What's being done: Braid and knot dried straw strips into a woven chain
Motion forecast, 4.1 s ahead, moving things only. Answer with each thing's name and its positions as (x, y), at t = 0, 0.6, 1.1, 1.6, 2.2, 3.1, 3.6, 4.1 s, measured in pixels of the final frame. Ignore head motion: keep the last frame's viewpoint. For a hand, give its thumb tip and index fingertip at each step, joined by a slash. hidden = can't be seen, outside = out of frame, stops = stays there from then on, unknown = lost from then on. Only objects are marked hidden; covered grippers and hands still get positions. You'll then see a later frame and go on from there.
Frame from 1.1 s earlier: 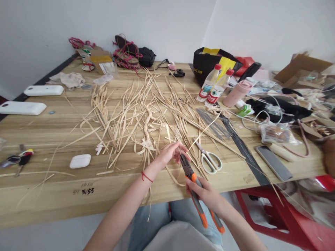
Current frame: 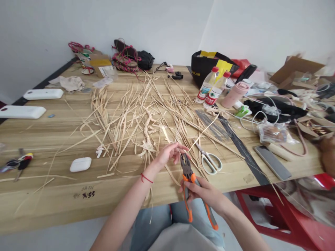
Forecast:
orange and grey pliers: (193, 189) (191, 187) (193, 187) (195, 190) (214, 181) (226, 149) (223, 152) (223, 152)
white-handled scissors: (207, 158) (207, 158) (207, 158) (207, 158) (207, 158) (207, 158) (213, 161) (194, 157)
folded straw braid piece: (174, 151) (173, 151) (172, 149) (171, 148) (165, 147) (162, 142) (163, 144) (163, 145)
left hand: (178, 143)/(189, 151) (178, 143)/(189, 150) (176, 141)/(187, 153) (177, 142)/(184, 155) (174, 146)/(176, 166) (162, 136)/(163, 136) (168, 136)/(168, 136) (166, 133)/(163, 133)
right hand: (186, 181)/(182, 186) (184, 178)/(179, 186) (183, 175)/(182, 187) (180, 179)/(185, 191) (210, 186)/(213, 191) (221, 152)/(222, 144) (216, 167)/(215, 164) (199, 155)/(190, 166)

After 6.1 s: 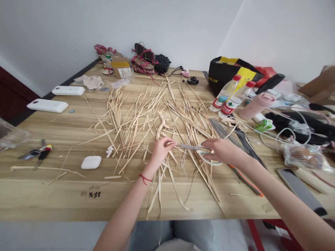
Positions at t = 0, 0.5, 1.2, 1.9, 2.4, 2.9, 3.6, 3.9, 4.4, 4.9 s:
white-handled scissors: (203, 150) (196, 150) (199, 152) (214, 148) stops
folded straw braid piece: (171, 151) (169, 150) (170, 150) (171, 148) (171, 149) (171, 153) (171, 166) (169, 167) (171, 158) (171, 157)
long thin straw strip: hidden hidden hidden hidden hidden hidden (182, 149) (190, 146) (192, 133) (192, 131)
left hand: (177, 144)/(175, 144) (178, 145)/(175, 145) (177, 144)/(173, 145) (171, 146)/(176, 143) (170, 146)/(178, 145) (169, 143)/(175, 135) (177, 153)/(183, 158) (175, 152)/(176, 158) (180, 145)/(179, 144) (178, 140)/(182, 141)
right hand: (204, 156)/(205, 152) (199, 154)/(202, 151) (198, 158)/(205, 155) (187, 149)/(182, 146) (187, 174)/(178, 172) (217, 174)/(206, 166) (186, 148)/(184, 145) (190, 140)/(189, 136) (191, 143)/(194, 129) (193, 139)/(194, 134)

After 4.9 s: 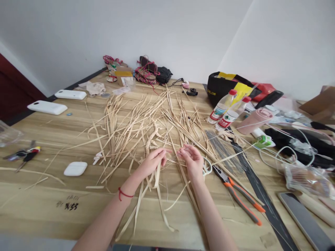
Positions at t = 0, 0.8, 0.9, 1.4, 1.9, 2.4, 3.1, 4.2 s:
folded straw braid piece: (159, 170) (157, 173) (154, 175) (157, 173) (161, 173) (159, 177) (165, 182) (166, 181)
long thin straw strip: (183, 143) (191, 135) (191, 135) (191, 136) (190, 135) (194, 133) stops
left hand: (167, 153)/(172, 154) (168, 156)/(168, 158) (166, 154)/(167, 156) (163, 157)/(171, 155) (167, 156)/(172, 152) (170, 160)/(170, 159) stops
right hand: (183, 152)/(185, 146) (179, 153)/(180, 146) (178, 154)/(180, 146) (178, 154)/(180, 146) (178, 154)/(179, 146) (179, 153)/(181, 146) (180, 153)/(182, 148) (176, 154)/(175, 149)

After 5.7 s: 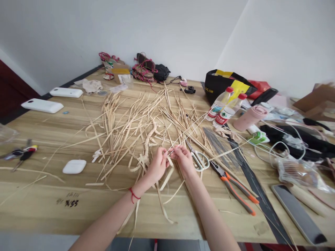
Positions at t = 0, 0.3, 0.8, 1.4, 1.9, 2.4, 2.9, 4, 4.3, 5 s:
folded straw braid piece: (169, 168) (170, 167) (170, 168) (169, 170) (168, 167) (168, 165) (166, 164) (168, 153) (170, 152) (168, 157)
long thin straw strip: (192, 125) (192, 126) (187, 126) (174, 141) (171, 142) (172, 142) (173, 141) hidden hidden hidden
right hand: (175, 149)/(176, 148) (176, 148)/(176, 148) (170, 158)/(174, 142) (169, 163)/(171, 144) (171, 157)/(171, 148) (171, 156)/(171, 145) (170, 157)/(171, 144) (175, 153)/(175, 148) (187, 146)/(187, 142) (208, 144)/(214, 138)

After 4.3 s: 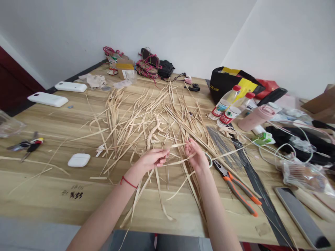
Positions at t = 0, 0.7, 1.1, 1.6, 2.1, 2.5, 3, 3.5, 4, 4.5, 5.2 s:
left hand: (171, 153)/(170, 156) (173, 156)/(170, 158) (173, 159)/(171, 159) (174, 159)/(170, 160) (175, 158)/(171, 159) (175, 156)/(172, 158) (174, 156)/(174, 154) (175, 157)/(174, 156) (175, 154)/(174, 155) (176, 156)/(177, 151) (174, 156)/(174, 154)
right hand: (191, 144)/(191, 140) (213, 143)/(219, 137) (216, 143)/(223, 137) (217, 143)/(226, 138) (201, 147)/(209, 145) (175, 151)/(183, 144) (176, 149)/(178, 146) (179, 148)/(182, 147) (180, 147)/(180, 145) (183, 147)/(181, 143) (176, 152)/(179, 148)

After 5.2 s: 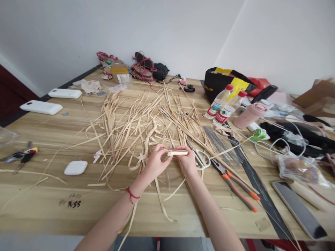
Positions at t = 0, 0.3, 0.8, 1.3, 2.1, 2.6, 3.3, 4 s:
folded straw braid piece: (177, 153) (178, 153) (178, 152) (177, 153) (171, 142) (165, 148) (162, 154) (165, 153)
left hand: (172, 158)/(172, 156) (173, 158)/(174, 155) (173, 158)/(173, 156) (172, 157)/(173, 155) (171, 151)/(171, 149) (170, 151)/(169, 152) (167, 150)/(169, 149) (168, 152)/(170, 151)
right hand: (174, 154)/(177, 149) (177, 150)/(180, 147) (175, 152)/(176, 150) (174, 153)/(175, 147) (169, 158)/(171, 145) (164, 159)/(165, 160) (162, 194)/(159, 191) (173, 150)/(171, 153)

